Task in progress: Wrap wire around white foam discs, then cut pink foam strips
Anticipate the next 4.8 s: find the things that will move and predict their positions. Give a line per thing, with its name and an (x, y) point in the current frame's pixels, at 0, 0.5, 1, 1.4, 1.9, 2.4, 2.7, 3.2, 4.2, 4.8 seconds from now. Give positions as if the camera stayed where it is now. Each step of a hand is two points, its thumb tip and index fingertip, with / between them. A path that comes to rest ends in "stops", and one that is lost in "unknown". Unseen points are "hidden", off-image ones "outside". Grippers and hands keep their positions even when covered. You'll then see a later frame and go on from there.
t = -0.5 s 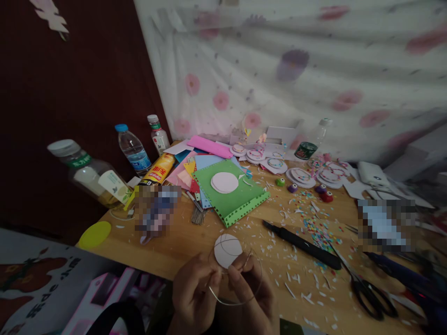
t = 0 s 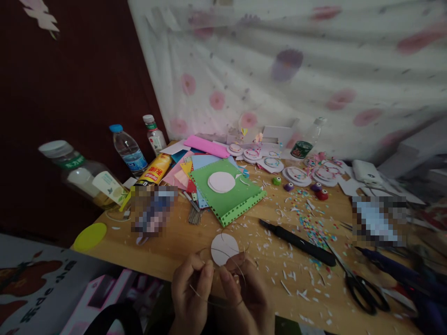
thin looped wire: (220, 272) (219, 277) (234, 275) (236, 279) (238, 287) (241, 268) (240, 267) (233, 266) (230, 260) (229, 261)
left hand: (206, 262)/(204, 284) (206, 263)/(204, 286) (218, 259)/(220, 261) (222, 262)/(223, 267) (225, 266)/(225, 268) (230, 264)/(229, 273) (209, 249)/(209, 242) (222, 269)/(233, 264) (224, 270)/(228, 272) (218, 267)/(224, 262)
right hand: (225, 272)/(221, 281) (225, 274)/(220, 285) (232, 264)/(227, 270) (240, 266)/(233, 264) (245, 269)/(240, 265) (253, 271)/(248, 273) (250, 268)/(246, 270) (243, 273)/(230, 273) (246, 271)/(226, 273) (243, 267)/(228, 267)

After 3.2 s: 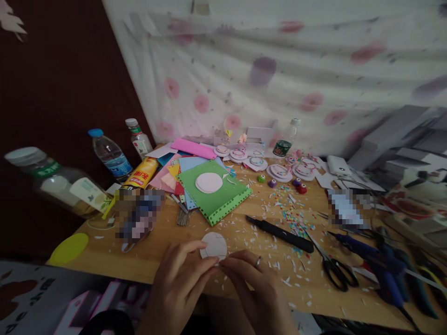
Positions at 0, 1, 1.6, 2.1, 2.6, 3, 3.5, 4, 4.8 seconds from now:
thin looped wire: (218, 261) (216, 256) (215, 257) (216, 255) (216, 252) (214, 251) (215, 253) (210, 259) (206, 264)
left hand: (208, 265)/(218, 258) (209, 265)/(214, 267) (205, 264)/(210, 258) (205, 262)/(212, 256) (206, 258)/(211, 254) (202, 263)/(212, 257) (213, 261)/(212, 261) (211, 272)/(208, 281) (213, 276)/(208, 289)
right hand: (228, 266)/(216, 267) (231, 264)/(213, 269) (229, 261)/(214, 262) (233, 263)/(214, 258) (229, 248)/(225, 265) (221, 252)/(220, 266) (220, 255)/(221, 273) (215, 266)/(217, 281) (212, 271)/(212, 285)

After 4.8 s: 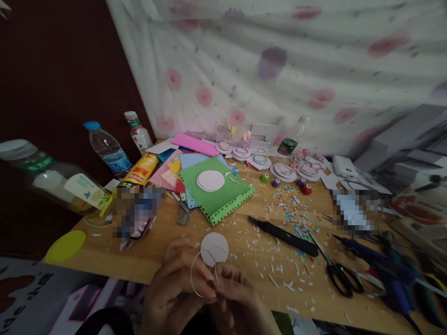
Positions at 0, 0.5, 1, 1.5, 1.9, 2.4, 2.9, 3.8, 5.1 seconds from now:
thin looped wire: (207, 270) (211, 274) (211, 276) (217, 262) (224, 262) (220, 264) (221, 270) (214, 270) (209, 289)
left hand: (217, 287)/(210, 299) (209, 283)/(206, 294) (203, 277)/(201, 292) (213, 263)/(210, 268) (213, 259)/(212, 261) (209, 267)/(214, 270) (205, 276)/(215, 283) (203, 272)/(201, 279) (206, 274)/(207, 280)
right hand: (214, 277)/(214, 291) (217, 281)/(214, 278) (218, 288)/(224, 287) (222, 264)/(227, 268) (226, 261)/(231, 263) (224, 273)/(227, 265) (220, 283)/(216, 268) (216, 277)/(223, 278) (224, 294)/(225, 308)

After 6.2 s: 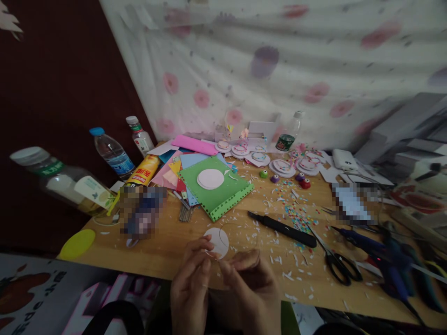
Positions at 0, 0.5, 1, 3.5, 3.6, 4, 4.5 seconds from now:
thin looped wire: (215, 263) (224, 262) (224, 258) (224, 250) (223, 255) (216, 267) (217, 270)
left hand: (206, 259)/(212, 258) (213, 258)/(211, 264) (211, 263)/(212, 271) unknown
right hand: (224, 265)/(234, 275) (224, 267)/(231, 264) (224, 265)/(234, 254) (240, 241)/(238, 248) (237, 242)/(234, 250) (219, 269)/(218, 282) (220, 276)/(222, 291)

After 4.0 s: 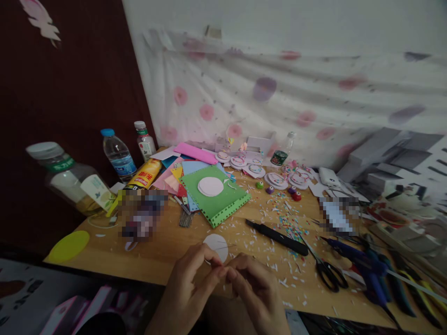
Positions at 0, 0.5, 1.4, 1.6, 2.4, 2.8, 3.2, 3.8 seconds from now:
thin looped wire: (222, 267) (224, 270) (223, 266) (222, 257) (223, 249) (222, 252) (222, 251) (219, 255)
left hand: (223, 264)/(222, 272) (222, 272)/(227, 286) (215, 247)/(212, 259) (217, 244)/(214, 261) (218, 246)/(214, 265) (216, 252)/(218, 271) (215, 253)/(218, 267) (219, 253)/(217, 274)
right hand: (226, 268)/(223, 282) (228, 275)/(228, 291) (227, 258)/(222, 265) (228, 259)/(223, 265) (230, 258)/(223, 258) (231, 257)/(225, 261) (233, 258)/(225, 261) (229, 264)/(222, 269)

